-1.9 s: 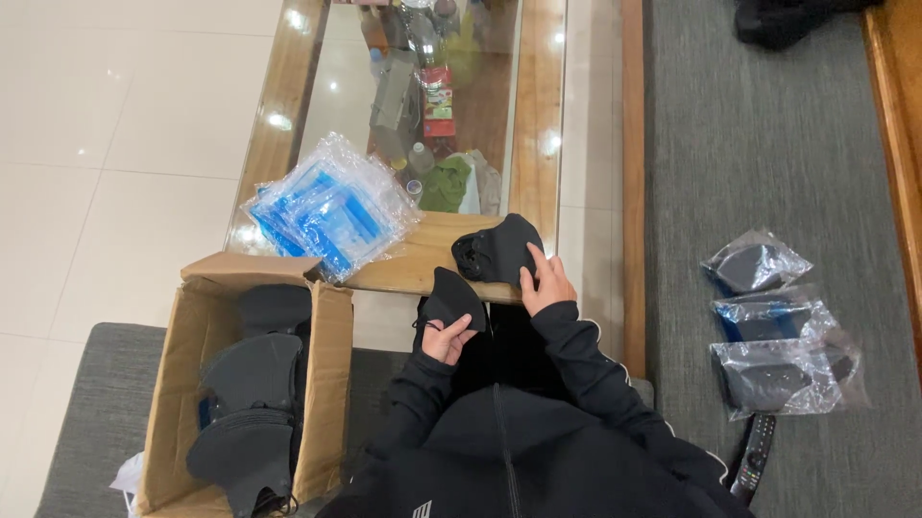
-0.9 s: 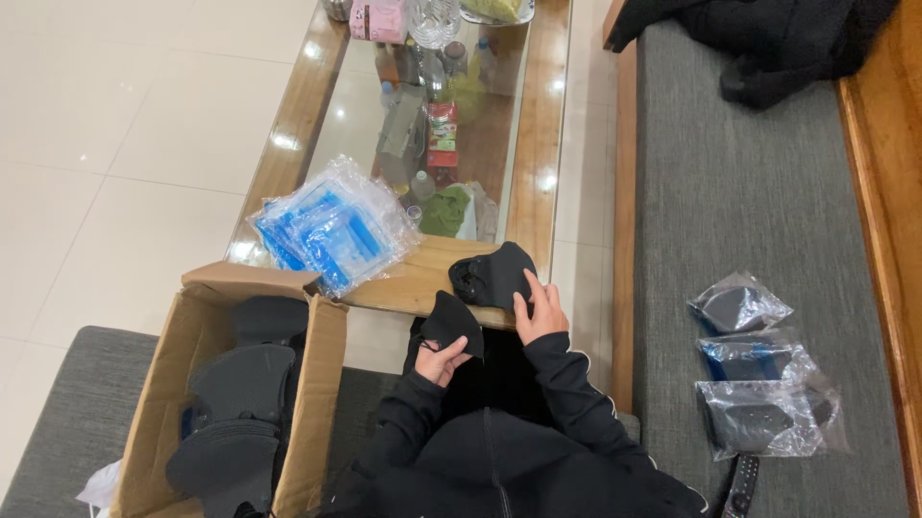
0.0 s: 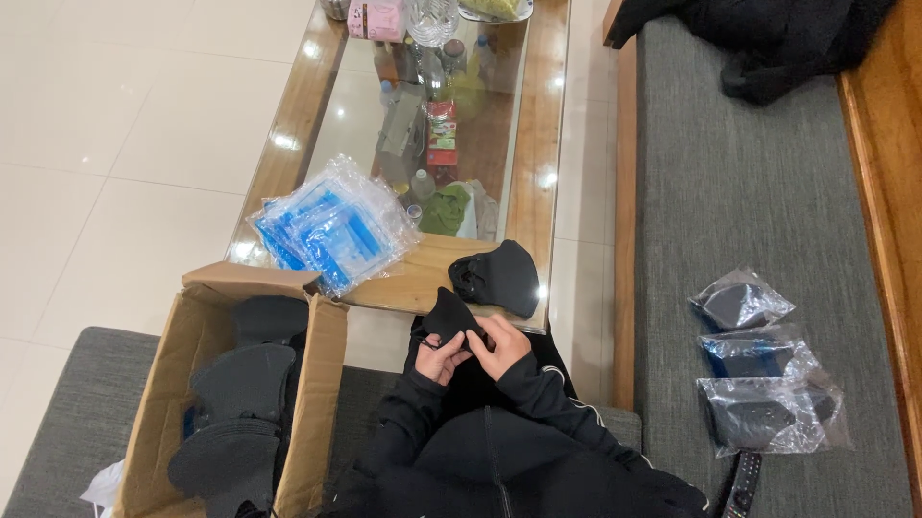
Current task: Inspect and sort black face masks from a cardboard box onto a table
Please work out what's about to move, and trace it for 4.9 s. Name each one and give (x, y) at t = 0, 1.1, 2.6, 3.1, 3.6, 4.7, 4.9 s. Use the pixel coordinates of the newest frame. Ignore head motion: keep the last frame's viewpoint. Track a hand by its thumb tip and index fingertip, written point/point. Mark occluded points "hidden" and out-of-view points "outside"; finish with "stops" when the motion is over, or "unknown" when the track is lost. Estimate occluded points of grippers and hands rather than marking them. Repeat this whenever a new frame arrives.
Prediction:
stack of black face masks: (496, 278) (496, 278) (500, 292) (500, 291) (503, 294) (501, 303) (502, 308)
black face mask: (451, 318) (487, 279) hidden hidden hidden hidden hidden
left hand: (468, 327)/(444, 338) (474, 345)/(474, 343) unknown
right hand: (469, 331)/(470, 318) (512, 293)/(517, 289) (524, 293)/(543, 269) (518, 291)/(542, 269) (507, 297)/(524, 285) (513, 309)/(522, 279) (514, 314)/(523, 280)

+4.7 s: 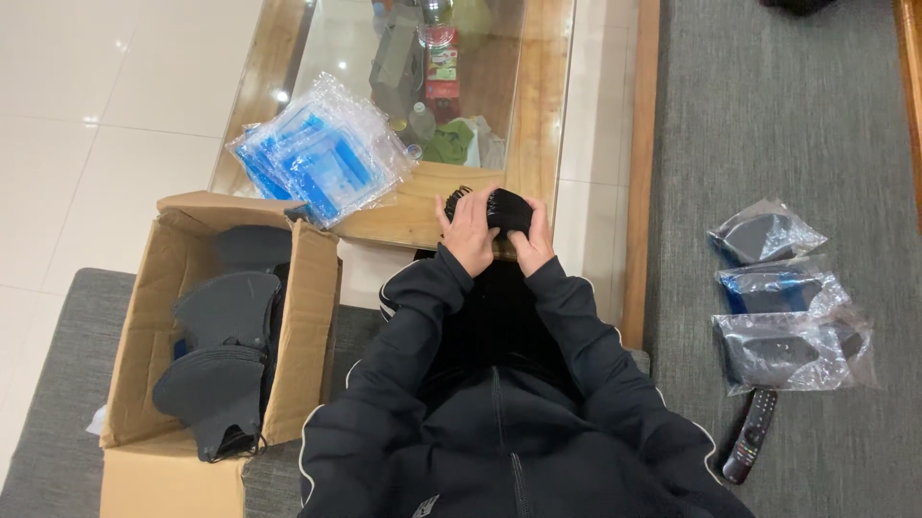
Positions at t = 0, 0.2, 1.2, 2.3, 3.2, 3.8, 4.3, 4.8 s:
stack of black face masks: (493, 210) (493, 214) (491, 217) (476, 233) (518, 211) (532, 208) (511, 219) (506, 234)
clear plastic bag with blue stripes: (337, 155) (337, 155) (337, 155) (337, 155) (348, 160) (433, 205) (434, 204) (445, 189)
left hand: (497, 229)/(498, 181) (492, 227)/(499, 184) (487, 233)/(497, 189) (466, 218)/(465, 207) (405, 203)/(374, 175) (469, 244)/(460, 228) (468, 222)/(466, 222) (466, 227)/(469, 223)
right hand: (511, 232)/(521, 199) (513, 237)/(523, 200) (509, 235)/(513, 214) (492, 245)/(501, 219) (519, 219)/(529, 207) (532, 216)/(549, 209) (507, 227)/(528, 215) (502, 233)/(516, 223)

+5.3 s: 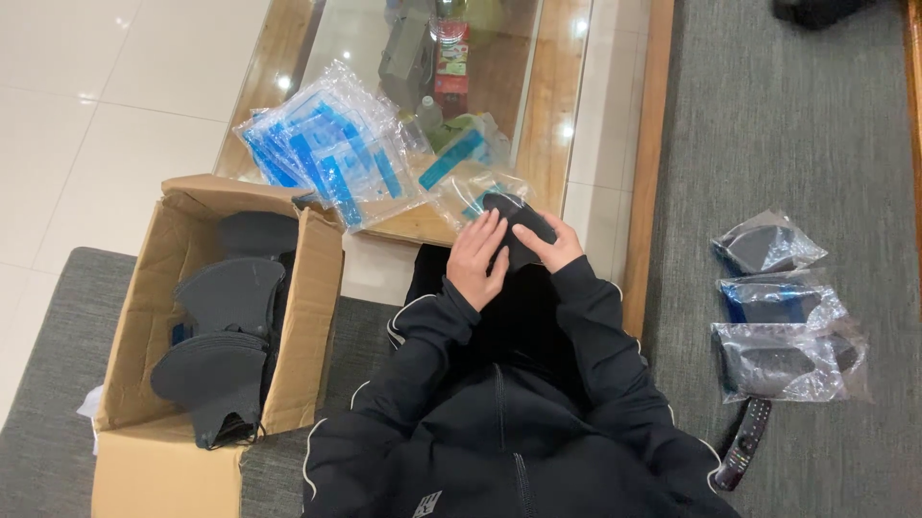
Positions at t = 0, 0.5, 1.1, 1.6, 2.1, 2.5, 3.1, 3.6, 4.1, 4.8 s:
stack of black face masks: (517, 230) (506, 245) (497, 236) (499, 238) (452, 224) (515, 215) (540, 209) (534, 212) (515, 214) (523, 225)
clear plastic bag with blue stripes: (473, 178) (477, 206) (481, 217) (497, 233) (461, 226) (512, 211) (538, 203) (536, 206) (515, 213) (524, 219)
clear plastic bag with blue stripes: (363, 181) (363, 181) (363, 181) (363, 181) (363, 181) (363, 181) (353, 153) (337, 144) stops
left hand: (507, 247)/(509, 219) (476, 236)/(439, 214) (499, 244)/(480, 227) (460, 234)/(446, 207) (453, 227)/(450, 215) (464, 237)/(435, 210) (391, 192)/(367, 168) (435, 192)/(405, 149) (497, 226)/(497, 186) (482, 244)/(461, 197)
right hand: (510, 226)/(523, 215) (507, 232)/(517, 229) (512, 242)/(522, 217) (521, 241)/(533, 216) (521, 226)/(564, 192) (514, 229)/(548, 193) (534, 222)/(562, 193) (529, 227)/(556, 199) (515, 236)/(540, 200) (532, 241)/(550, 220)

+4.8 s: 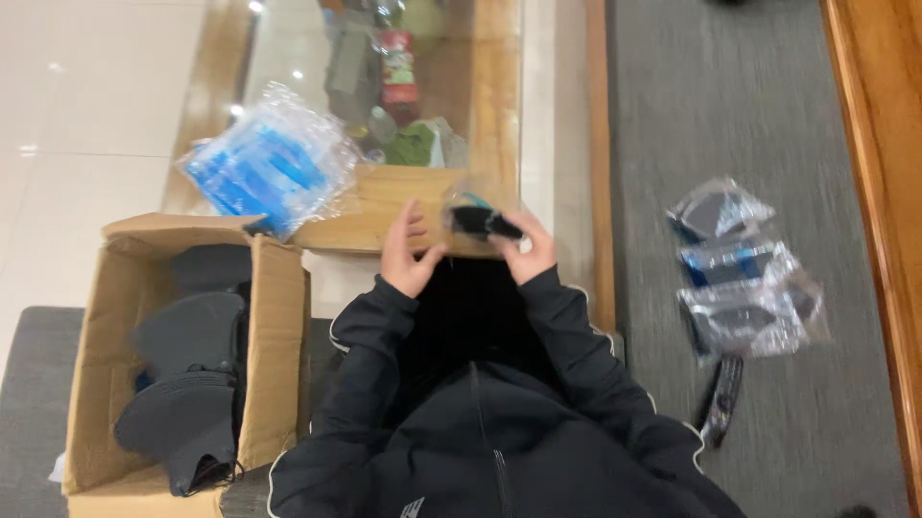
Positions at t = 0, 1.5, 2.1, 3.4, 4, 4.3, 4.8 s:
stack of black face masks: (483, 222) (707, 285) stops
clear plastic bag with blue stripes: (483, 216) (721, 275) stops
stack of black face masks: (179, 427) (179, 427) (179, 427) (115, 441) (440, 245) (450, 222) (455, 211)
left hand: (444, 246)/(415, 202) (428, 272)/(421, 259) (314, 341)/(302, 321) (109, 432)/(50, 439) (444, 259)/(434, 231) (451, 230)/(445, 197) (460, 224)/(451, 189)
right hand: (492, 236)/(507, 213) (706, 263)/(766, 277) (456, 272)/(446, 236) (461, 277)/(447, 240) (440, 261)/(436, 220) (461, 229)/(468, 206) (465, 224)/(472, 198)

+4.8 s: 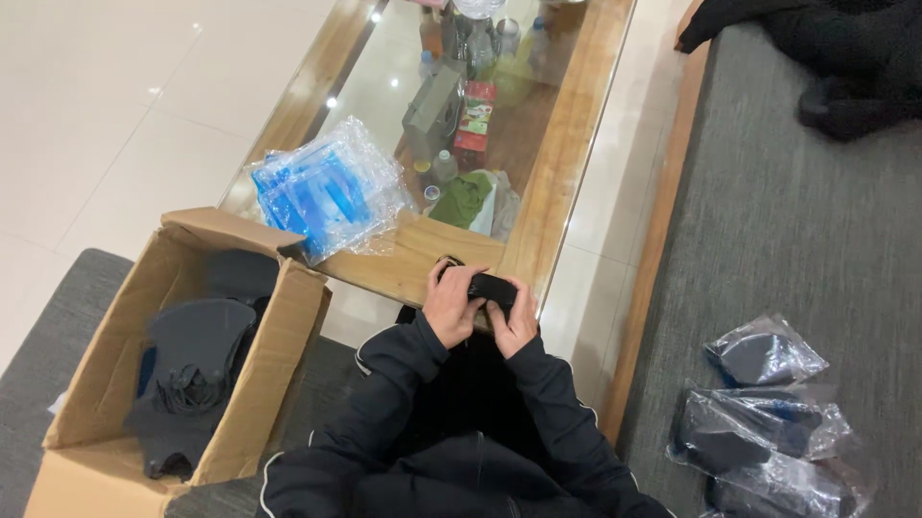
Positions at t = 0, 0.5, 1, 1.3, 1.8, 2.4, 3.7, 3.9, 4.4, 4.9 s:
stack of black face masks: (484, 288) (480, 295) (481, 281) (467, 298) (452, 304) (451, 304) (437, 306) (437, 306) (447, 306) (445, 307)
left hand: (484, 303)/(485, 268) (466, 303)/(482, 273) (459, 311)/(431, 285) (470, 321)/(469, 303) (467, 307)/(434, 301) (471, 322)/(449, 293) (445, 325)/(439, 299) (446, 325)/(439, 301) (454, 333)/(439, 298) (455, 333)/(440, 301)
right hand: (489, 303)/(504, 279) (490, 307)/(498, 283) (486, 299)/(506, 283) (484, 313)/(500, 293) (476, 336)/(493, 303) (467, 339)/(463, 331) (525, 305)/(542, 294) (524, 308)/(547, 289) (522, 309)/(532, 294) (526, 309)/(535, 295)

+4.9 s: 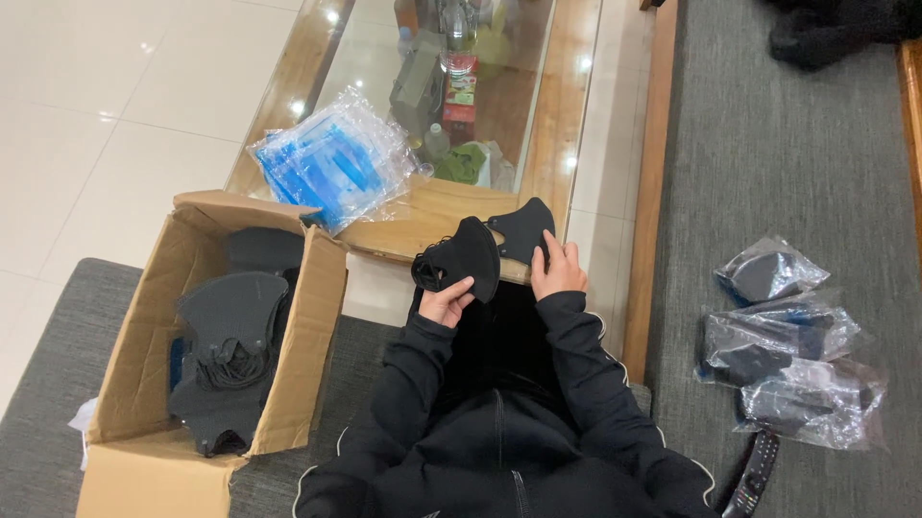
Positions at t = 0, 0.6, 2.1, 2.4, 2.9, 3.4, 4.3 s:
black face mask: hidden hidden hidden hidden (492, 245) (521, 231) (524, 229)
right hand: (539, 248)/(545, 235) (540, 248)/(545, 234) (480, 278)/(478, 261) (487, 271)/(486, 263) (515, 256)/(518, 248) (541, 249)/(552, 238) (522, 257)/(528, 240)

